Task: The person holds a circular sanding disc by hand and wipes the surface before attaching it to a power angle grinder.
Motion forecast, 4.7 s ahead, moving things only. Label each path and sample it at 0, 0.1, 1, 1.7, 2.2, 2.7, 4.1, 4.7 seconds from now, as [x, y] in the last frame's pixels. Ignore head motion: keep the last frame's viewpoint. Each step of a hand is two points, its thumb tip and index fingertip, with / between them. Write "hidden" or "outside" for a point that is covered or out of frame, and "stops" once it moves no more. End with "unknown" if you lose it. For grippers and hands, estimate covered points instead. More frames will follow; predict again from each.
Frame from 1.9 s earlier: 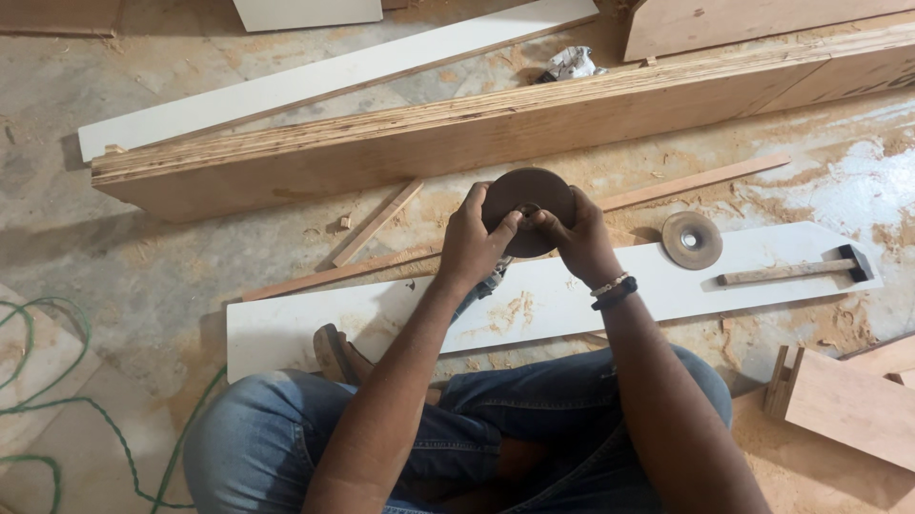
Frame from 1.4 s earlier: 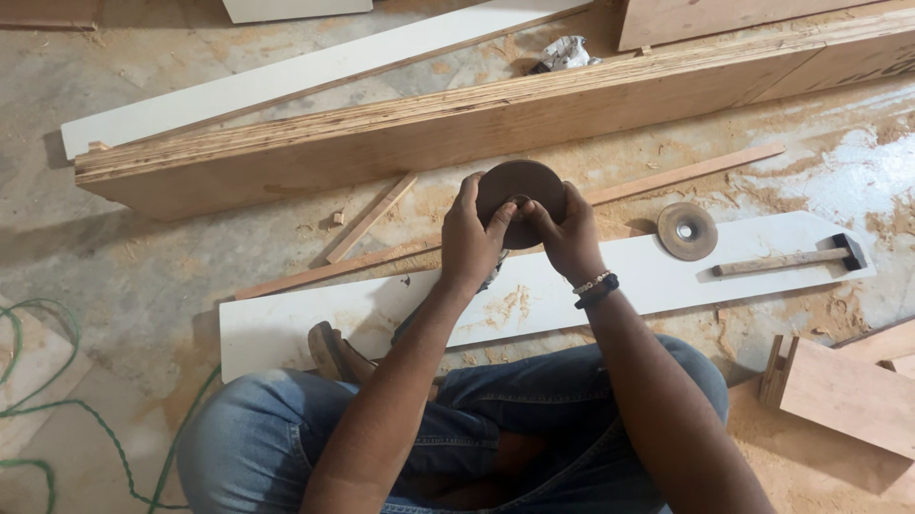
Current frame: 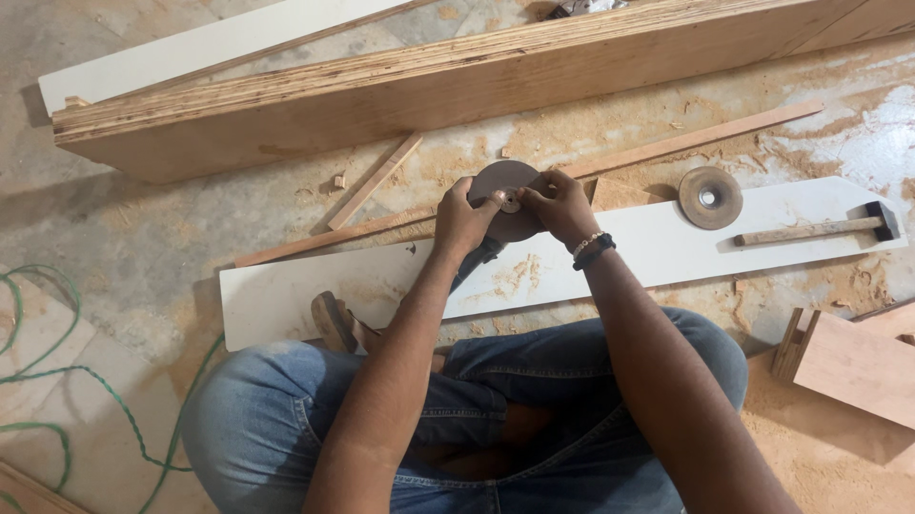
blue angle grinder: [479, 257] [479, 257] [479, 257] [465, 266] [464, 271] [494, 289] [441, 294] [424, 282]
left hand: [501, 194]/[479, 188] [502, 194]/[479, 186] [501, 198]/[476, 181] [502, 205]/[492, 198] [502, 216]/[499, 217] [502, 205]/[504, 203] [495, 215]/[501, 209] [525, 254]/[511, 224]
right hand: [521, 190]/[529, 189] [521, 190]/[529, 187] [516, 205]/[531, 213] [523, 205]/[530, 220] [518, 207]/[530, 204] [517, 208]/[519, 212] [515, 202]/[499, 198] [523, 215]/[513, 205]

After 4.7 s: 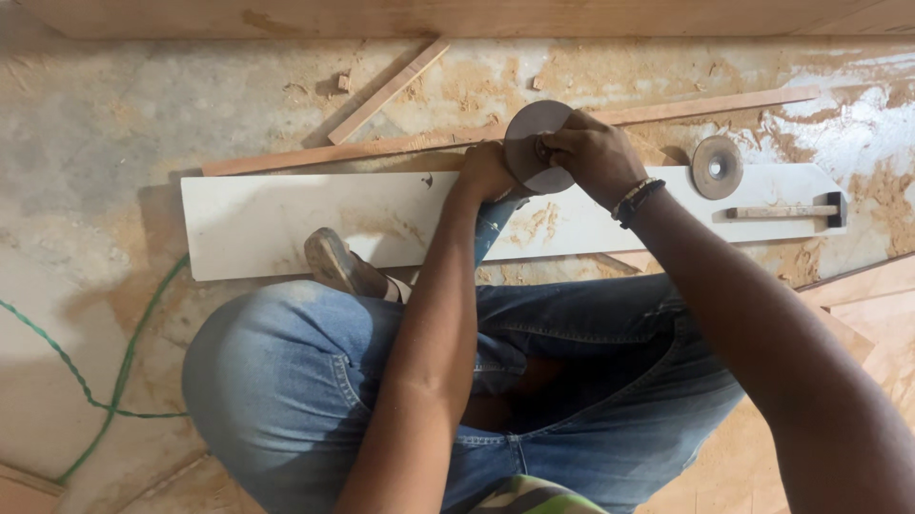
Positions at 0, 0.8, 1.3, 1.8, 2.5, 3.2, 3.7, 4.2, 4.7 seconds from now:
dark brown sanding disc: [542, 146] [535, 137] stops
small metal lock nut: [543, 148] [537, 139] [537, 145] [540, 140] [535, 142] [526, 143] [520, 143] [529, 144] hidden
left hand: [531, 198]/[518, 162] [526, 179]/[509, 156] [515, 178]/[505, 161] [520, 189]/[509, 157] [525, 177]/[513, 150] [515, 182]/[505, 149] [527, 170]/[509, 156] [522, 183]/[512, 155] [535, 184]/[519, 145]
right hand: [552, 156]/[544, 142] [546, 147]/[550, 145] [549, 151]/[561, 147] [543, 146]/[559, 155] [541, 150]/[564, 155] [538, 144]/[552, 139] [529, 155]/[540, 154] [531, 83]/[544, 68] [559, 74]/[550, 98]

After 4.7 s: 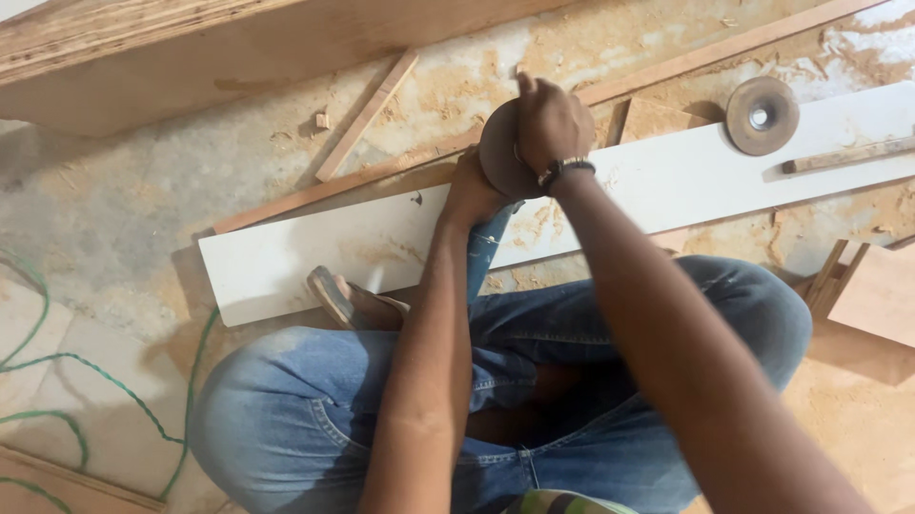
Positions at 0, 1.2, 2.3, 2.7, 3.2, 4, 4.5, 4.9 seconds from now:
left hand: [533, 194]/[511, 153] [535, 192]/[522, 163] [525, 188]/[512, 163] [528, 187]/[511, 158] [528, 183]/[518, 153] [516, 191]/[500, 160] [530, 180]/[517, 168] [519, 182]/[505, 151]
right hand: [525, 74]/[528, 98] [544, 104]/[544, 118] [532, 123]/[549, 131] [519, 135]/[529, 84] [520, 129]/[544, 124] [510, 146]/[516, 107] [538, 126]/[556, 124] [508, 130]/[516, 89]

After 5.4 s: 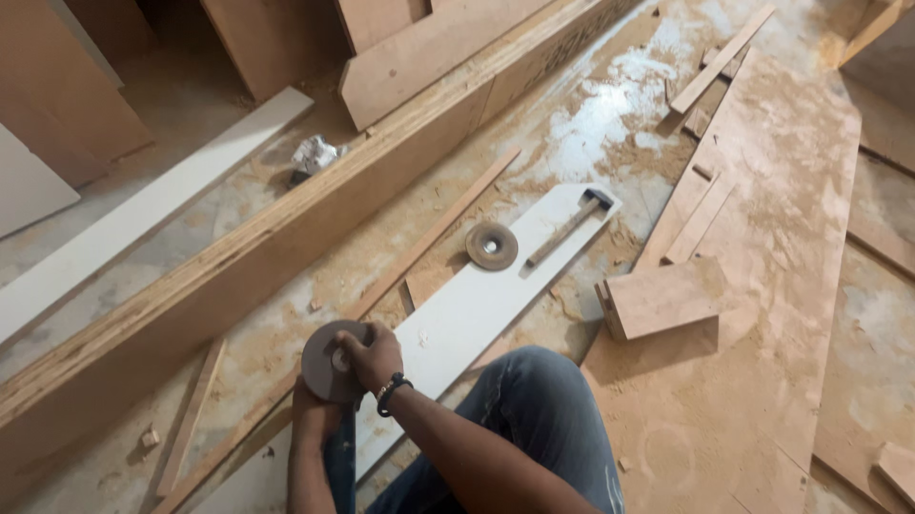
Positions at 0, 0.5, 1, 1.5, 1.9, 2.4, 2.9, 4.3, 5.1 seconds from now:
right hand: [339, 335]/[359, 331] [325, 356]/[326, 319] [332, 350]/[346, 325] [328, 349]/[348, 308] [324, 370]/[332, 335] [334, 341]/[359, 334] [330, 363]/[333, 333] [329, 356]/[332, 326] [330, 342]/[355, 313]

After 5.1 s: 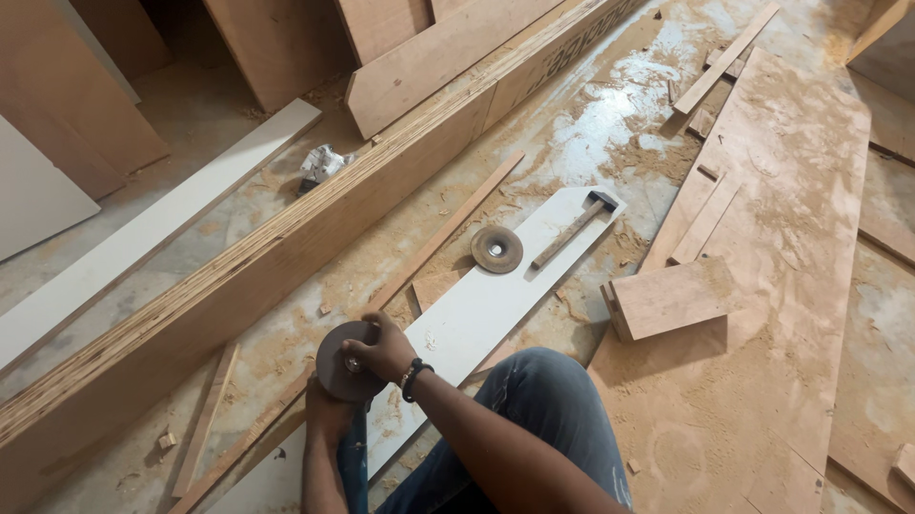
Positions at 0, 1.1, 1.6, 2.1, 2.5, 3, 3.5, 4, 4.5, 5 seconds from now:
right hand: [345, 346]/[368, 317] [349, 351]/[366, 339] [340, 374]/[333, 345] [342, 362]/[343, 333] [347, 349]/[361, 333] [336, 366]/[341, 338] [341, 346]/[356, 335] [330, 339]/[343, 311] [324, 343]/[344, 336] [342, 327]/[357, 336]

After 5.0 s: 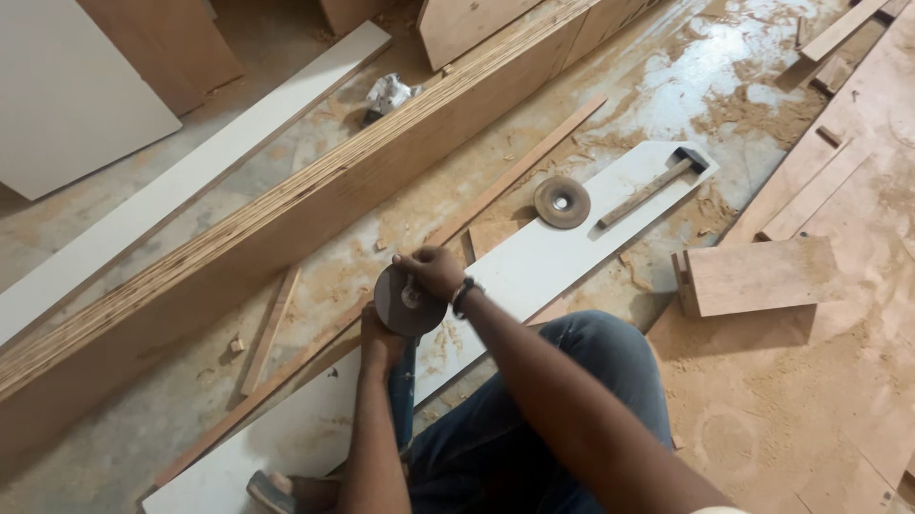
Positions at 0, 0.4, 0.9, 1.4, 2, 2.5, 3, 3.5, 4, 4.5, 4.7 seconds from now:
right hand: [395, 258]/[408, 269] [378, 266]/[393, 270] [410, 251]/[416, 265] [378, 257]/[392, 254] [385, 254]/[399, 274] [403, 243]/[409, 259] [371, 279]/[400, 289] [411, 244]/[413, 263] [375, 250]/[394, 264] [382, 253]/[399, 272] [383, 250]/[398, 269]

